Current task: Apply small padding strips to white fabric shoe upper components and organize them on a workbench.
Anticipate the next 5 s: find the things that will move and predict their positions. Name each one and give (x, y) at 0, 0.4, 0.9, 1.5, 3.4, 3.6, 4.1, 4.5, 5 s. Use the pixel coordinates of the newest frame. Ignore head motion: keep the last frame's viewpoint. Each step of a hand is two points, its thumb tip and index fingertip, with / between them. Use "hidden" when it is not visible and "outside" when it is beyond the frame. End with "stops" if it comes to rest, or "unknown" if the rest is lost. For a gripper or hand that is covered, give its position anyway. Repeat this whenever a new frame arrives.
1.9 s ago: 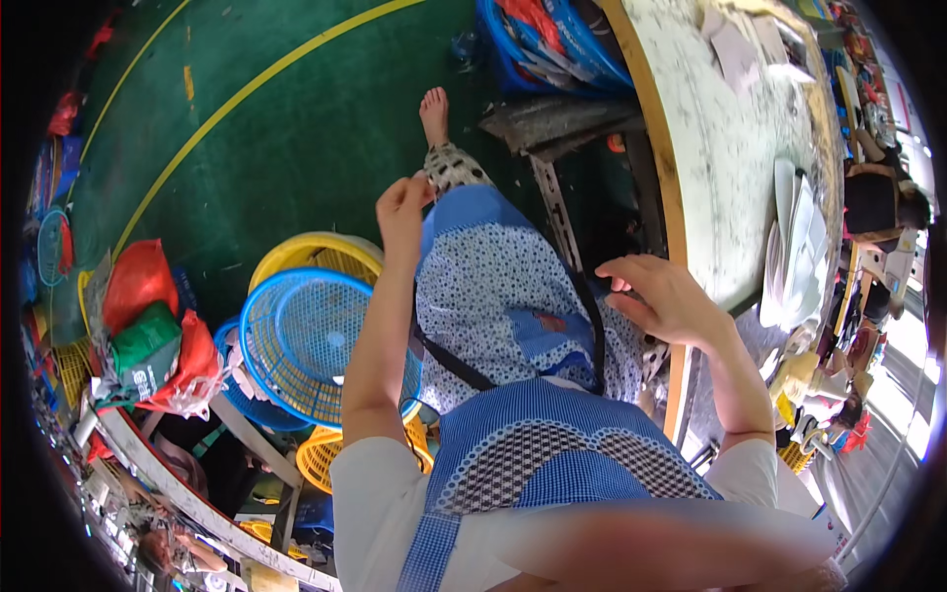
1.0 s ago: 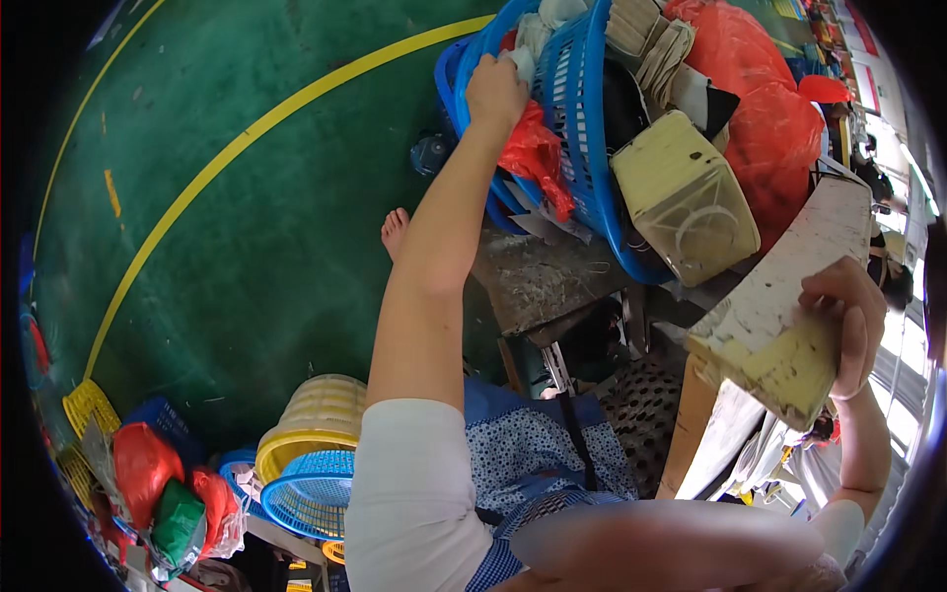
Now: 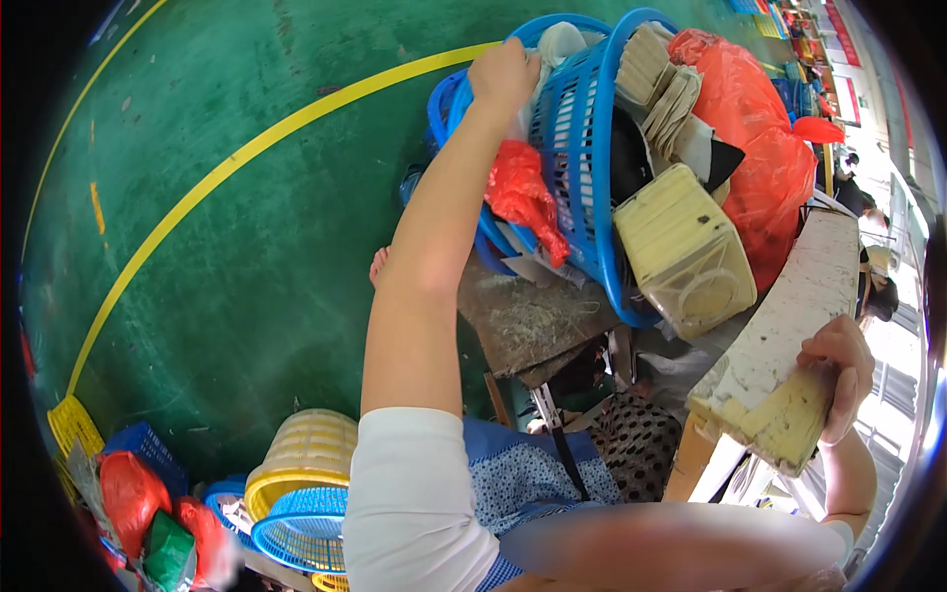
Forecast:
stack of white crescent fabric pieces: (559, 41) (568, 34) (331, 181) (671, 574) hidden (687, 537) stops
bunch of narrow white strips: hidden hidden hidden hidden (748, 422) (770, 488) (719, 539) (752, 471) hidden
stack of small white pads: hidden hidden hidden hidden (763, 405) (759, 409) (750, 417) (747, 413) (759, 456)
left hand: (544, 61)/(521, 61) (560, 42)/(542, 32) (303, 225)/(322, 215) (647, 577)/(650, 547) (692, 514)/(701, 513) (733, 482)/(738, 480) (742, 419)/(763, 405) (739, 412)/(757, 399) (751, 458)/(759, 441)
right hand: (851, 374)/(816, 353) (845, 398)/(816, 366) (812, 315)/(787, 299) (673, 569)/(674, 537) (755, 428)/(769, 414) (776, 500)/(784, 501) (757, 532)/(756, 532) (740, 485)/(748, 485) (734, 507)/(740, 503)

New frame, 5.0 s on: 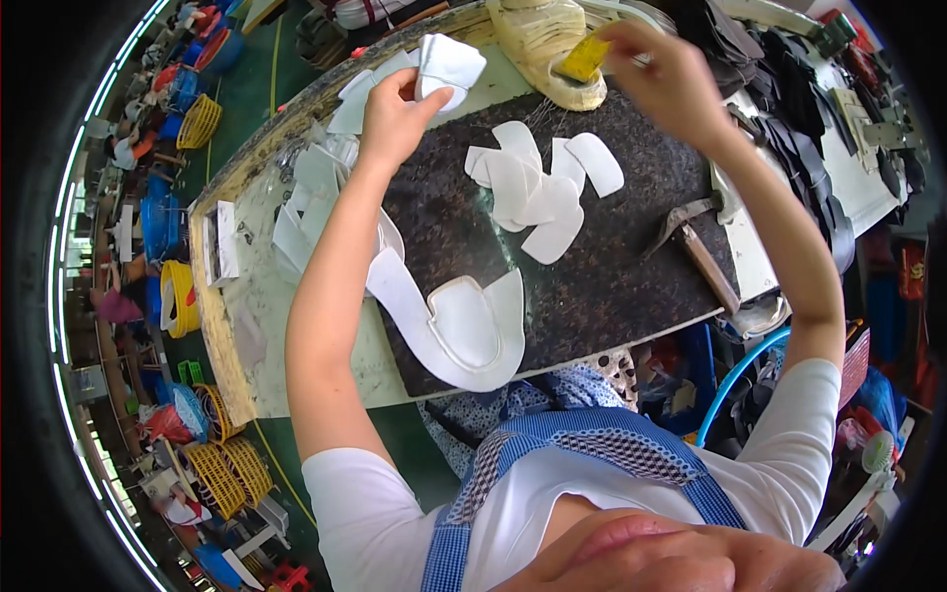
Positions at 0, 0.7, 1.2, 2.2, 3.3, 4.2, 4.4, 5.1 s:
stack of white crescent fabric pieces: (724, 192) (724, 192) (724, 192) (724, 192) (613, 212) (617, 219) (660, 180) (685, 232)
stack of small white pads: (448, 70) (517, 168) (419, 193) (457, 182) (445, 187) stops
small white band loop: hidden hidden (674, 118) (633, 155) stops
wooden-handled hammer: (701, 255) (701, 255) (701, 255) (784, 251) (772, 241) stops
left hand: (449, 95)/(431, 79) (511, 184)/(507, 166) (415, 218)/(412, 195) (445, 206)/(445, 178) (627, 235)/(617, 185) (629, 230)/(620, 196) (651, 205)/(646, 167) (563, 139)/(545, 88)
right hand: (607, 60)/(602, 37) (533, 118)/(550, 114) (670, 112)/(671, 105) (778, 267)/(789, 273) (641, 243)/(653, 210) (636, 257)/(648, 219) (662, 223)/(674, 215) (723, 231)/(744, 207)

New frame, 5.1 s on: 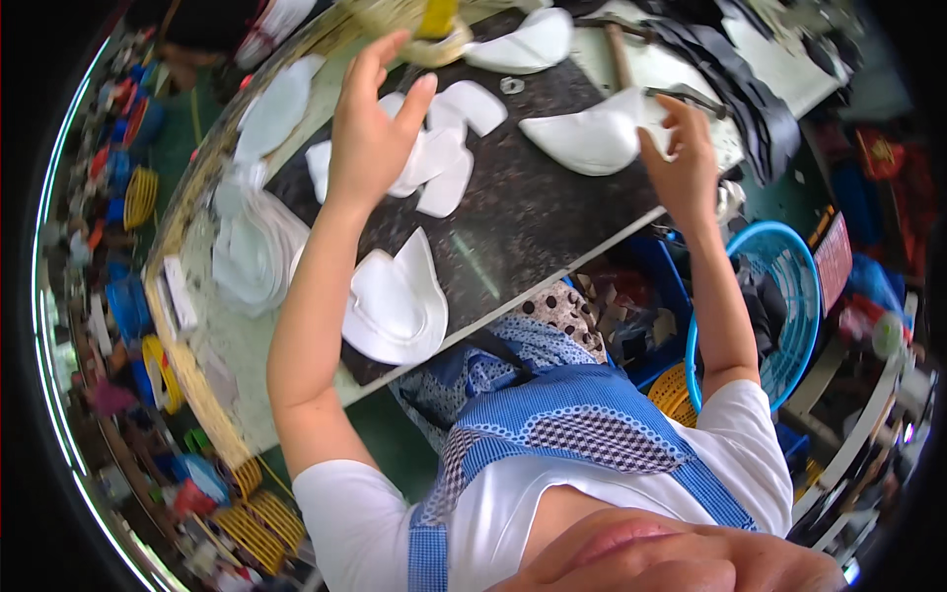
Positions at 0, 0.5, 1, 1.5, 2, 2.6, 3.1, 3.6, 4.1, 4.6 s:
white U-shaped shoe upper: (391, 314) (407, 297) (398, 306) stops
small white fabric pad: hidden hidden (347, 239) (399, 271) (423, 277) (482, 325) (568, 336) (517, 361) (489, 368) (466, 345)
small white backing paper: hidden hidden hidden hidden hidden hidden (564, 334) (507, 377) (630, 331) (607, 299)
left hand: (436, 88)/(406, 48) (477, 352)/(464, 308) (347, 272)/(374, 239) (413, 303)/(413, 291) (432, 288)/(447, 289) (493, 368)/(479, 360) (448, 408)/(406, 355) (500, 375)/(500, 361) (487, 381)/(478, 365) (438, 361)/(443, 339)
right hand: (642, 134)/(657, 104) (358, 188)/(349, 169) (390, 255)/(366, 238) (425, 275)/(407, 258) (457, 304)/(431, 280) (500, 296)/(493, 298) (579, 316)/(573, 308) (518, 349)/(517, 344) (624, 324)/(631, 309) (496, 372)/(516, 368)

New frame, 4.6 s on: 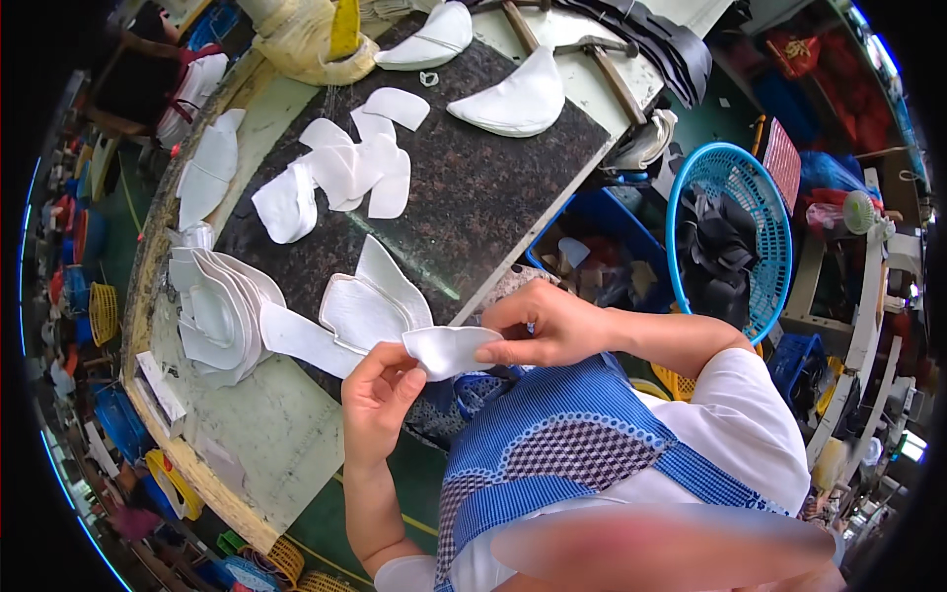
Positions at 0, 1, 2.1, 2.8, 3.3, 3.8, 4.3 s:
small white fabric pad: (448, 349) (373, 331) (374, 320) hidden hidden (329, 334) (329, 334)
white crescent fabric piece: hidden hidden (514, 100) (367, 224) (336, 253) (373, 258) (379, 263)
left hand: (425, 372)/(423, 350) (352, 321)/(344, 326) (433, 389)/(399, 323) (454, 280)/(435, 262) (381, 285)/(387, 284) (394, 279)/(407, 292) (390, 297)/(400, 306)
right hand: (487, 362)/(507, 354) (415, 335)/(429, 360) (539, 104)/(533, 92) (434, 233)/(425, 219) (406, 294)/(402, 284) (419, 281)/(421, 277) (408, 288)/(411, 284)

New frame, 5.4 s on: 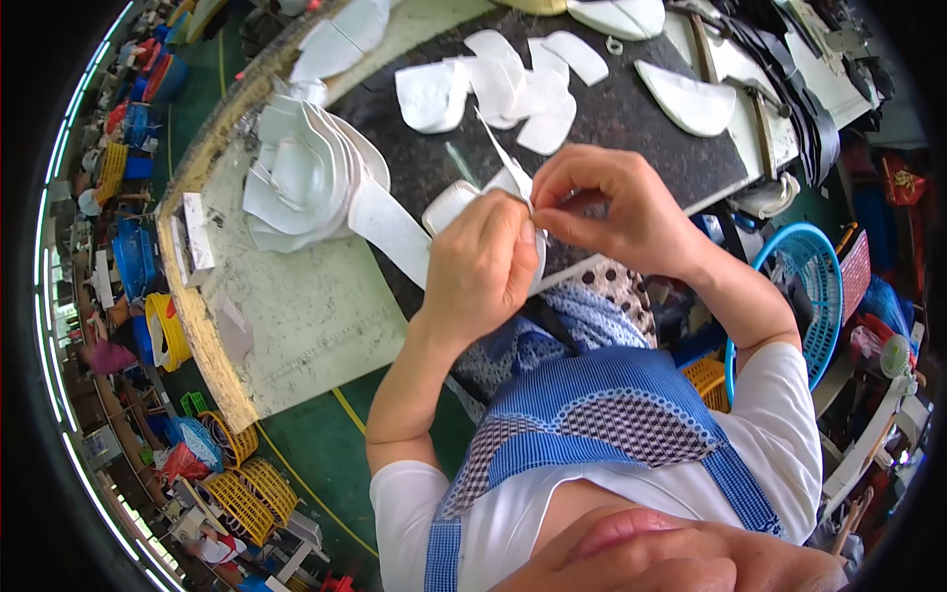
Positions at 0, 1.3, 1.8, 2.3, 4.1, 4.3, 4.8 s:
white crescent fabric piece: (513, 170) (506, 189) (477, 224) (487, 217) (461, 206) (469, 195) (584, 259)
left hand: (532, 230)/(524, 226) (540, 226)/(526, 238) (451, 249)/(462, 265) (514, 260)/(510, 254) (468, 241)/(473, 239) (476, 241)/(473, 235) (531, 261)/(524, 264)
right hand: (551, 223)/(551, 212) (550, 238)/(550, 226) (701, 124)/(707, 104) (535, 251)/(527, 239) (495, 222)/(496, 212) (498, 221)/(501, 209) (680, 214)/(673, 226)

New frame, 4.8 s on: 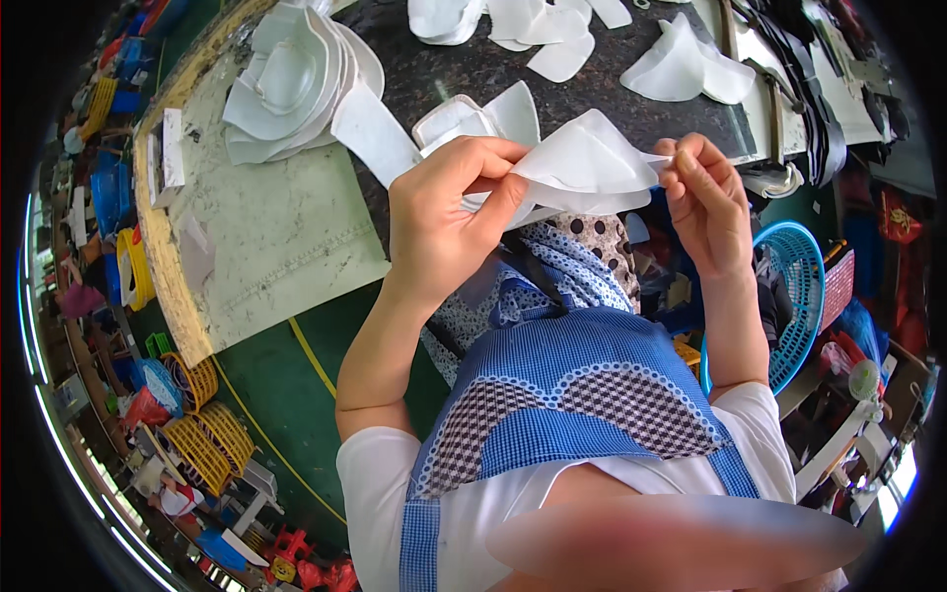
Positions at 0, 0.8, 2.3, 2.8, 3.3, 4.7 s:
white crescent fabric piece: (584, 175) (478, 227) (509, 193) (531, 186) (493, 187) (493, 187)
translucent crescent backing paper: (599, 148) (697, 287) hidden hidden hidden hidden
left hand: (524, 171)/(516, 173) (441, 234)/(413, 237) (483, 254)/(477, 184) (522, 240)/(540, 199) (462, 183)/(462, 139) outside
right hand: (690, 151)/(681, 162) (711, 237)/(704, 231) (577, 226)/(534, 159) outside outside outside

